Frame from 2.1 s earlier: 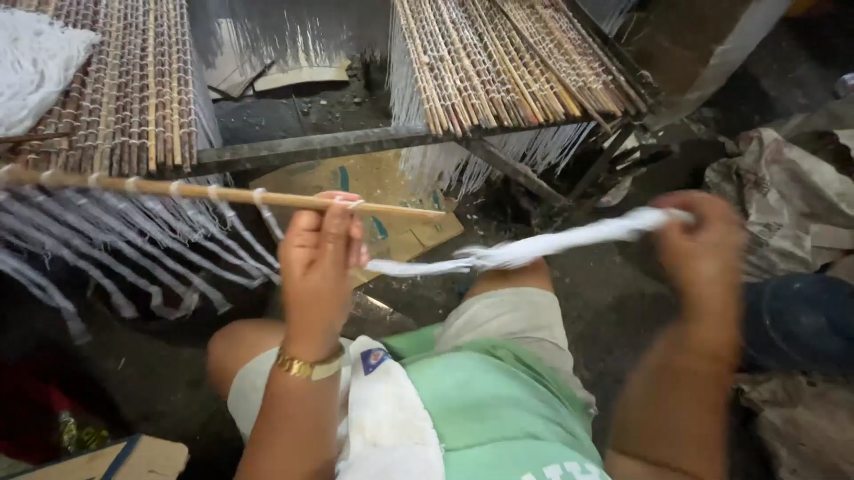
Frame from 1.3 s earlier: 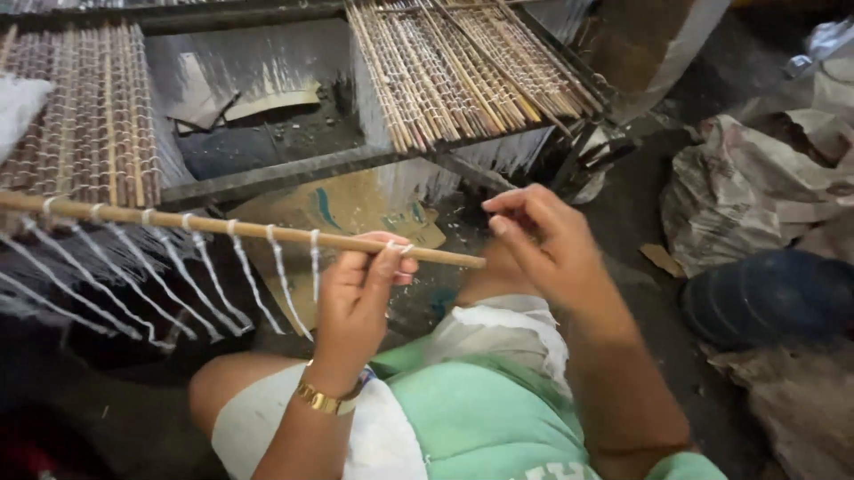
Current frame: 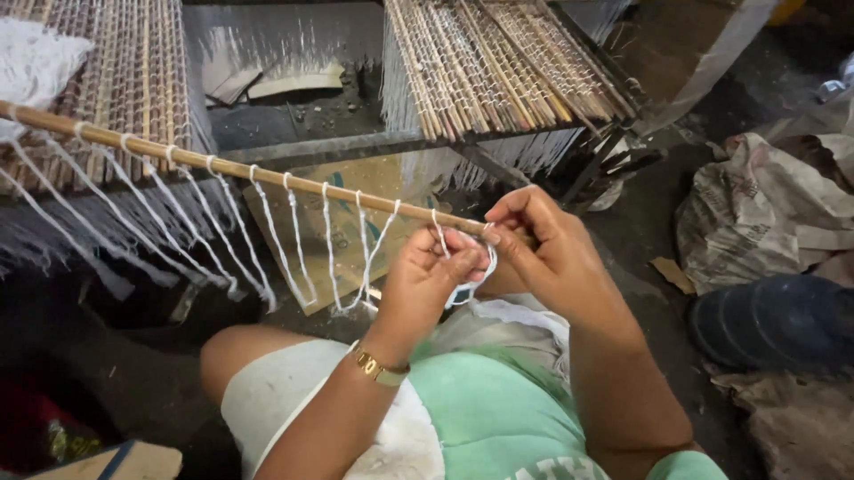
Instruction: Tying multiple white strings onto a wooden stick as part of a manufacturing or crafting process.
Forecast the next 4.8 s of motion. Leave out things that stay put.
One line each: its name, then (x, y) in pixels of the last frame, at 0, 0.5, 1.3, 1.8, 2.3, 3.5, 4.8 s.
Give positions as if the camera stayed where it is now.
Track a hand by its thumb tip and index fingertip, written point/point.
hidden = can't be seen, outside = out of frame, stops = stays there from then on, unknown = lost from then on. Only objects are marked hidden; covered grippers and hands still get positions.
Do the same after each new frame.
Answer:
wooden stick with white strings: (254, 173) (224, 157) outside outside (337, 3) (411, 50) hidden
left hand: (474, 253)/(460, 245) (443, 230)/(433, 226) (412, 252)/(420, 269) (391, 295)/(395, 299) (389, 300)/(384, 300) (378, 295)/(384, 300) (439, 306)/(450, 273)
right hand: (488, 236)/(492, 219) (493, 229)/(492, 218) (536, 102)/(491, 71) outside (408, 83)/(394, 63) (423, 119)/(429, 102) (608, 120)/(606, 113)

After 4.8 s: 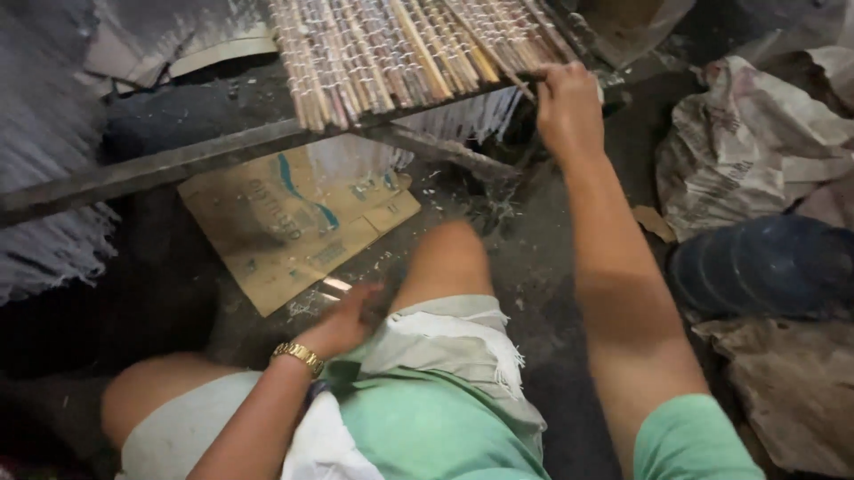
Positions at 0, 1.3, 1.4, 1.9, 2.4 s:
wooden stick with a dark mark: hidden (582, 321) (584, 324) (594, 333) (525, 345)
bundle of white strings: (460, 331) (407, 321) (407, 320) (415, 318) (346, 313)
left hand: (372, 325)/(383, 285) (400, 328)/(407, 309) (401, 328)/(409, 307) (399, 316)/(403, 281) (353, 320)/(327, 303)
right hand: (545, 87)/(542, 77) (415, 332)/(418, 325) (414, 330)/(418, 323) (416, 321)/(430, 315) (379, 301)/(408, 299)

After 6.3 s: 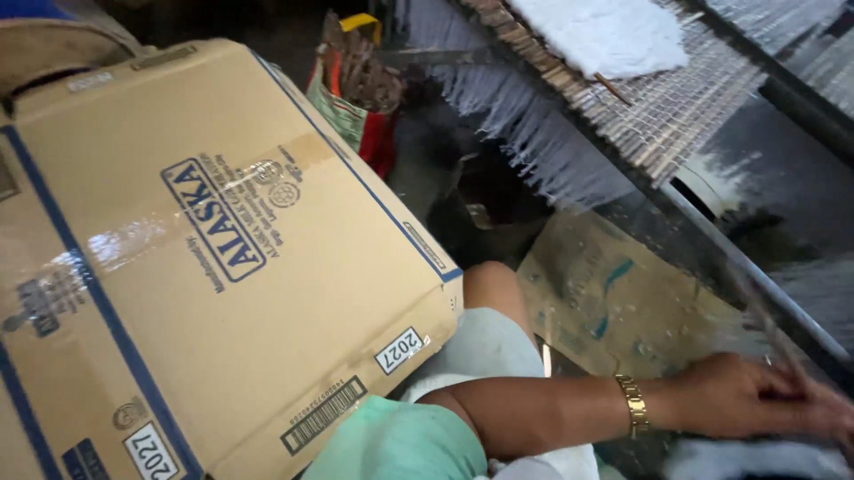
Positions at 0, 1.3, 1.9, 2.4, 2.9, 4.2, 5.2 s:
wooden stick with a dark mark: hidden (721, 312) (753, 335) (738, 319) (730, 322) (736, 315) outside
bundle of white strings: hidden (805, 479) (782, 473) (768, 468) (799, 476) outside outside
left hand: (816, 398)/(836, 395) (808, 471)/(813, 466) (779, 385)/(769, 402) (775, 452)/(775, 441) (778, 465)/(783, 456) (780, 393)/(783, 415) (610, 276)/(613, 308)

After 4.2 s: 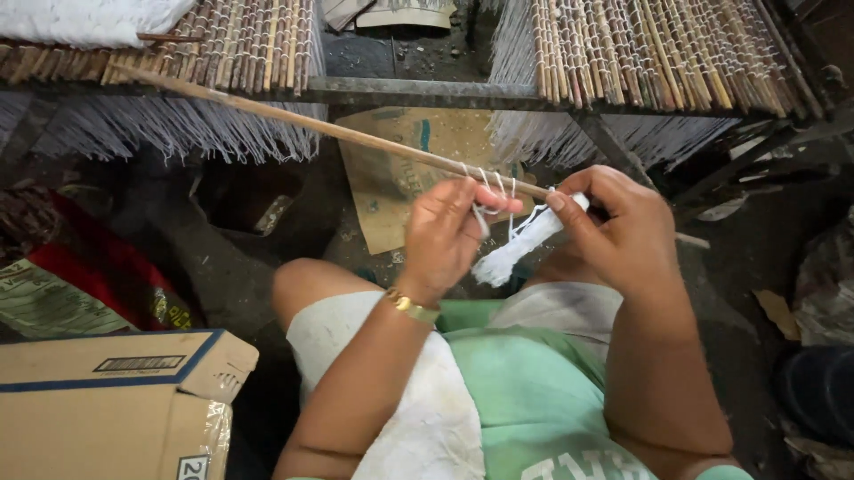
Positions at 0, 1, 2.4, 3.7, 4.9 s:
wooden stick with a dark mark: (407, 152) (543, 70) (470, 161) (423, 141) (446, 161)
bundle of white strings: (528, 237) (612, 187) (529, 241) (545, 232) (537, 242)
left hand: (466, 186)/(481, 200) (353, 187)/(378, 208) (484, 191)/(497, 189) (545, 225)/(538, 211) (504, 203)/(502, 203)
right hand: (556, 197)/(563, 202) (689, 108)/(698, 115) (582, 207)/(579, 202) (579, 195)/(565, 199) (572, 214)/(578, 205)

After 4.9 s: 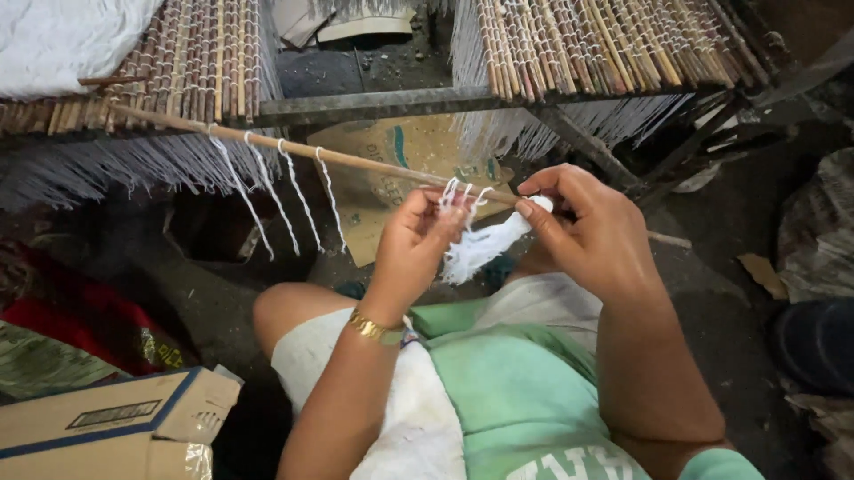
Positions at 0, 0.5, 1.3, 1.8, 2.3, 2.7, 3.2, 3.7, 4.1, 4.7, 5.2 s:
wooden stick with a dark mark: (394, 171) (387, 164) (447, 89) (425, 172) (307, 161) (294, 144) (288, 148) (277, 135) (255, 136) (264, 136) (266, 152)
bundle of white strings: (494, 240) (496, 240) (529, 189) (505, 223) (501, 240) (498, 235) (492, 240) (491, 234) (479, 240) (484, 243) (489, 249)
left hand: (457, 205)/(456, 204) (408, 190)/(428, 212) (364, 205)/(388, 226) (486, 180)/(507, 174) (499, 222)/(493, 209) (490, 220)/(486, 211) (462, 202)/(464, 200) (473, 208)/(472, 203) (460, 196)/(467, 208) (449, 199)/(457, 205) (384, 189)/(396, 196)
right hand: (523, 208)/(528, 198) (525, 207)/(522, 200) (580, 122)/(582, 118) (539, 201)/(528, 192) (525, 203)/(523, 196) (515, 208)/(524, 206) (514, 200)/(519, 196) (522, 183)/(505, 184) (525, 195)/(507, 184) (508, 198)/(516, 192) (526, 198)/(533, 197)

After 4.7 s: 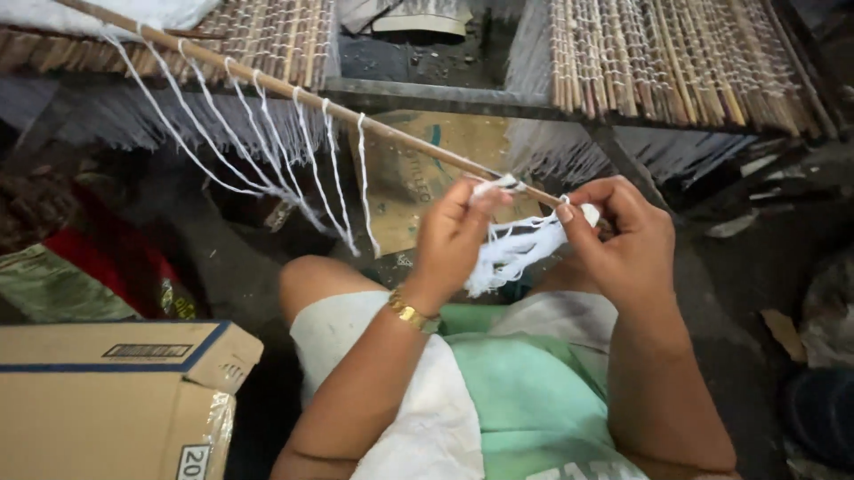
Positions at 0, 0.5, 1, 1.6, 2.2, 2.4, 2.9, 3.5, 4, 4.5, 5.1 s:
wooden stick with a dark mark: (334, 111) (333, 126) (334, 117) (332, 112) (479, 49) (422, 89) (382, 111) (321, 119) (316, 115) (304, 122) (310, 103)
bundle of white strings: (527, 249) (530, 256) (538, 258) (517, 255) (601, 211) (577, 219) (558, 247) (545, 247) (537, 251) (528, 253) (520, 249)
left hand: (503, 200)/(509, 208) (443, 180)/(452, 188) (481, 214)/(466, 216) (386, 167)/(401, 160) (390, 203)/(404, 208) (476, 178)/(489, 144) (486, 189)/(503, 154) (537, 222)/(534, 202) (546, 223)/(547, 220) (533, 224)/(533, 224) (482, 199)/(479, 207)
right hand: (560, 209)/(568, 205) (578, 212)/(585, 213) (583, 211)/(588, 213) (565, 204)/(570, 210) (655, 126)/(664, 136) (617, 163)/(628, 167) (600, 185)/(591, 192) (578, 207)/(566, 198) (567, 212)/(561, 199) (568, 207)/(547, 193) (574, 206)/(562, 186)

